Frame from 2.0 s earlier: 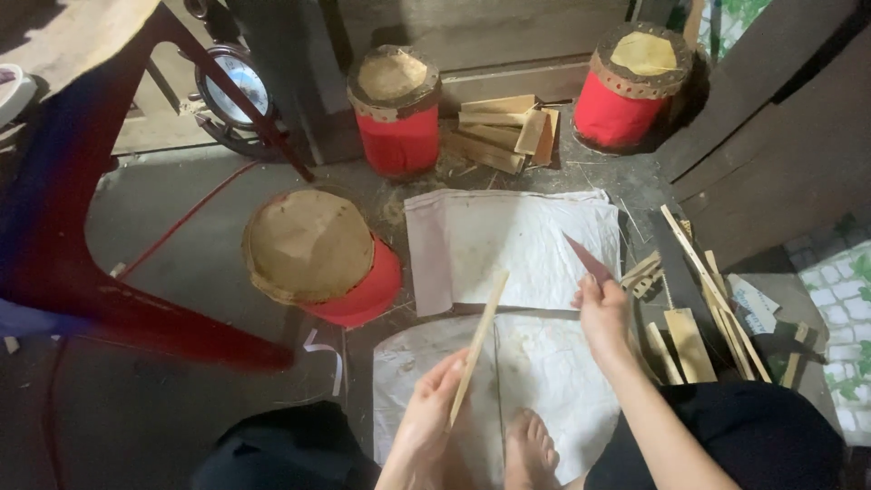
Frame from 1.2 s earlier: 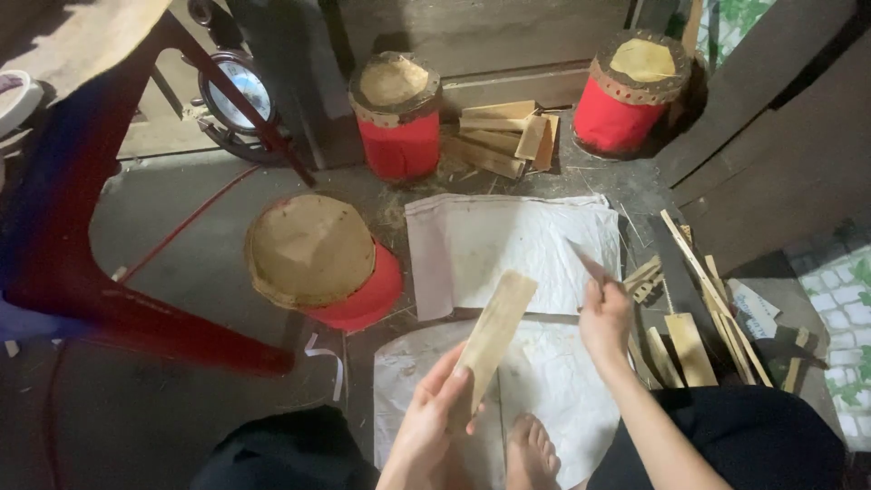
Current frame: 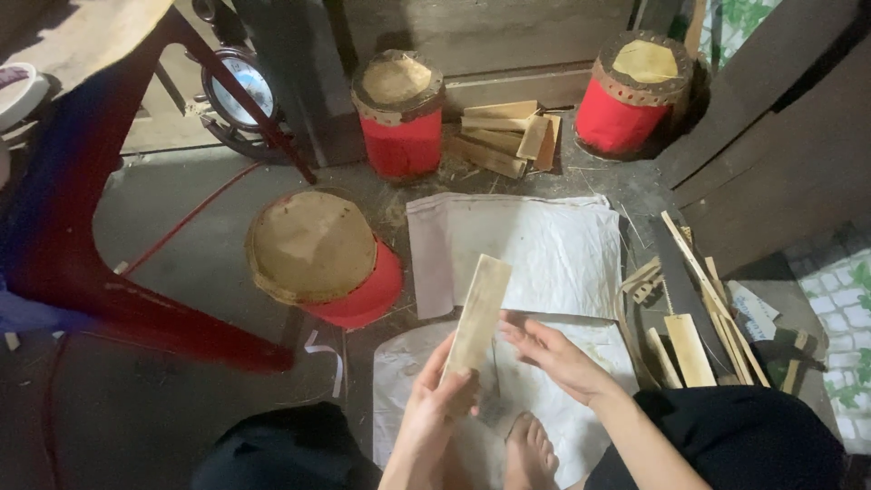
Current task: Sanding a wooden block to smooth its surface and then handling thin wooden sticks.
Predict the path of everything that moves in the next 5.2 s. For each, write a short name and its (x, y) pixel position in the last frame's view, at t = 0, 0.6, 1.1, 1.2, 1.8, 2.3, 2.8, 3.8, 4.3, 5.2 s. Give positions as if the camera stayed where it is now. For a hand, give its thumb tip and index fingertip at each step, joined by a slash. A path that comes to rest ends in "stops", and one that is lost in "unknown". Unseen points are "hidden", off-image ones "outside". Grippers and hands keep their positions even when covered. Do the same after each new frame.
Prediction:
flat wooden slat: (476, 327) (509, 325) (459, 320) (463, 323) (458, 328) (475, 339) (477, 340) (466, 339) (469, 345) (498, 344)
piece of sandpaper: hidden (493, 405) (493, 405) (489, 397) (508, 333) (485, 347) (501, 299) (472, 356) (469, 362) (481, 314)
left hand: (471, 371)/(464, 331) (476, 361)/(496, 346) (466, 357)/(475, 347) (469, 363)/(476, 353) (458, 355)/(471, 354) (455, 352)/(478, 356) (456, 355)/(480, 361) (441, 351)/(458, 353) (454, 362)/(470, 368) (480, 367)/(490, 392)
right hand: (512, 338)/(517, 336) (512, 327)/(495, 328) (493, 377)/(486, 359) (484, 408)/(483, 361) (520, 336)/(508, 310) (531, 350)/(485, 336) (516, 299)/(523, 294) (508, 348)/(475, 342) (499, 370)/(474, 351) (507, 310)/(492, 308)

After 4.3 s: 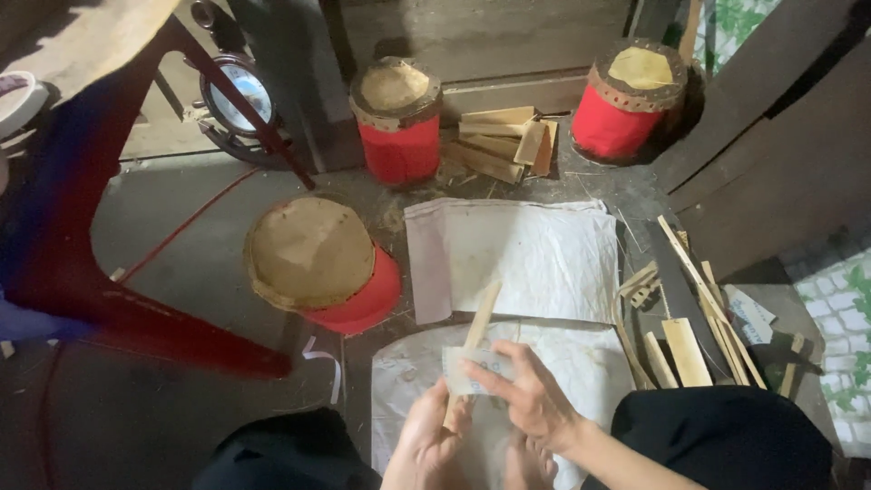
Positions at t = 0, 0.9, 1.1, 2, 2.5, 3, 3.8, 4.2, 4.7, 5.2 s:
flat wooden slat: (471, 351) (500, 351) (508, 344) (510, 403) (464, 328) (489, 334) (509, 348) (480, 348) (463, 345) (445, 344)
piece of sandpaper: (474, 370) (484, 322) (490, 315) (491, 355) (466, 346) (565, 260) (499, 306) (551, 278) (584, 277) (499, 398)
left hand: (456, 369)/(471, 374) (482, 374)/(492, 399) (470, 371)/(472, 356) (463, 364)/(468, 369) (465, 380)/(463, 346) (470, 392)/(473, 354) (489, 389)/(487, 359) (460, 371)/(477, 358) (453, 372)/(468, 364) (442, 374)/(446, 366)
right hand: (501, 377)/(476, 358) (509, 317)/(494, 315) (517, 315)/(523, 321) (496, 347)/(495, 355) (499, 375)/(480, 357) (581, 288)/(571, 270) (525, 315)/(510, 314) (557, 309)/(549, 294) (584, 291)/(575, 260) (511, 415)/(495, 379)

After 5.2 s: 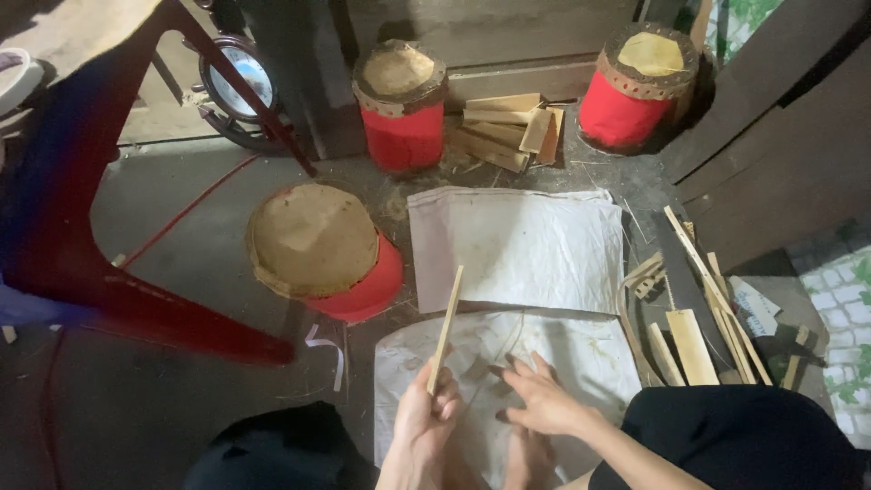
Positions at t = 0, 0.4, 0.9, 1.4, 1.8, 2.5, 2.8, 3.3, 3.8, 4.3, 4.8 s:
piece of sandpaper: (487, 395) (487, 395) (487, 395) (487, 395) (487, 395) (510, 356) (507, 359) (510, 358) (526, 380) (573, 439) (573, 439)
thin wood sliver: (512, 347) (515, 349) (537, 360) (554, 369) (615, 377) (603, 372) (603, 372) (603, 372) (603, 372) (607, 378) hidden
right hand: (511, 402)/(496, 366) (513, 373)/(499, 349) (516, 391)/(513, 374) (585, 369)/(584, 379) (616, 391)/(621, 392) (503, 394)/(509, 353) (524, 382)/(512, 362) (513, 372)/(502, 356) (535, 396)/(519, 364) (596, 393)/(608, 389) (739, 343)/(739, 341)

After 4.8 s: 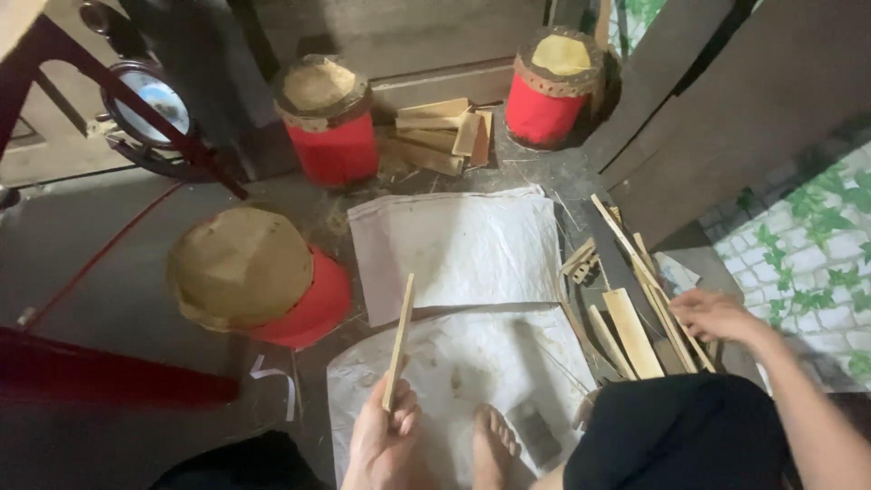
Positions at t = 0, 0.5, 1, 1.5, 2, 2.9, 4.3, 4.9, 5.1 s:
curved bamboo strip: (576, 324) (576, 324) (576, 324) (585, 337) (582, 342) (663, 379) (629, 352) stops
left hand: (399, 379)/(402, 367) (405, 372)/(410, 364) (391, 375)/(394, 364) (386, 367)/(391, 355) stops
right hand: (667, 316)/(668, 315) (472, 436)/(481, 413) (633, 382)/(633, 374) (605, 371)/(605, 361) (603, 378)/(607, 363) (668, 377)/(664, 373) (677, 397)/(675, 382) (645, 427)/(639, 415) (643, 406)/(652, 402)

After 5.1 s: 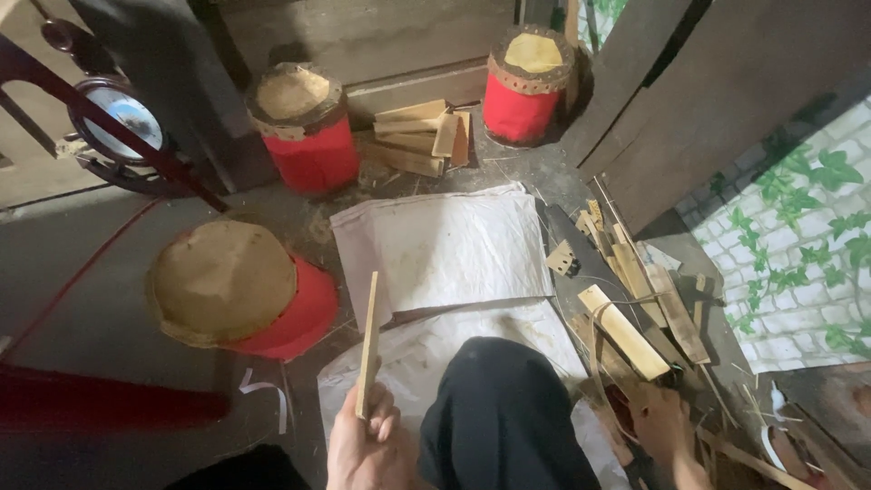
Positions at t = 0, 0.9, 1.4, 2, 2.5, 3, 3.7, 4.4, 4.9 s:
dark hand saw: (600, 272) (600, 272) (602, 275) (596, 279) (599, 280) (626, 293) stops
long thin wooden stick: (653, 282) (653, 282) (653, 282) (653, 282) (653, 282) (653, 282) (668, 299) stops
left hand: (370, 374)/(374, 362) (371, 375)/(373, 367) (369, 375)/(375, 361) (364, 374)/(371, 372) (375, 377)/(372, 380) (377, 380)/(379, 368) (370, 377)/(370, 375) (376, 375)/(382, 365) (372, 374)/(381, 362)
right hand: (631, 390)/(639, 386) (668, 372)/(683, 357) (680, 380)/(689, 357) (672, 384)/(669, 379) (671, 398)/(675, 391) (686, 430)/(694, 429) (718, 410)/(722, 415) (696, 425)/(714, 431) (692, 430)/(703, 437)

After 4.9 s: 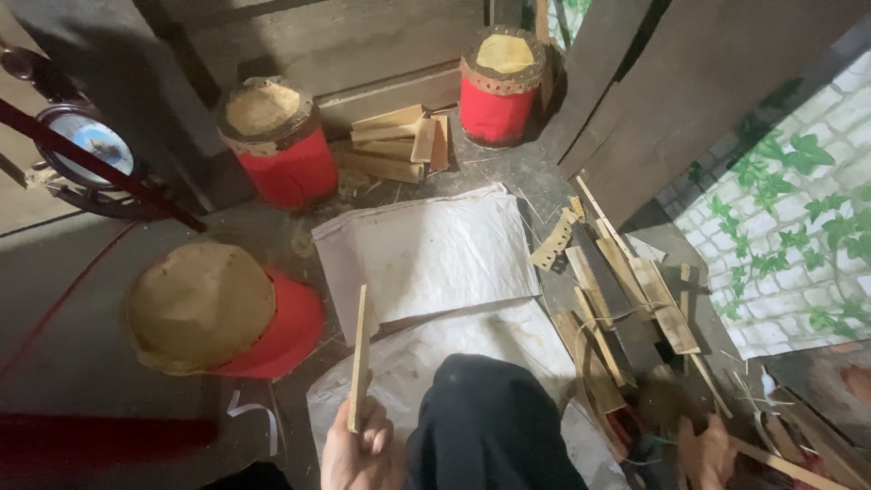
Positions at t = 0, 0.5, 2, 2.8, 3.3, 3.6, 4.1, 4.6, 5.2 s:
curved bamboo strip: (581, 347) (581, 347) (626, 352) (625, 357) (680, 369) (848, 295) hidden hidden (642, 337)
left hand: (360, 388)/(368, 374) (362, 390)/(370, 374) (361, 390)/(365, 375) (359, 392)/(362, 375) (356, 394)/(359, 379) (359, 393)/(360, 378) (354, 397)/(359, 376) stops
right hand: (686, 417)/(698, 423) (632, 404)/(652, 394) (609, 432)/(624, 435) (609, 401)/(624, 409) (681, 417)/(682, 407) (853, 352)/(858, 347) (757, 356)/(787, 335) (708, 388)/(726, 381) (595, 434)/(611, 421)

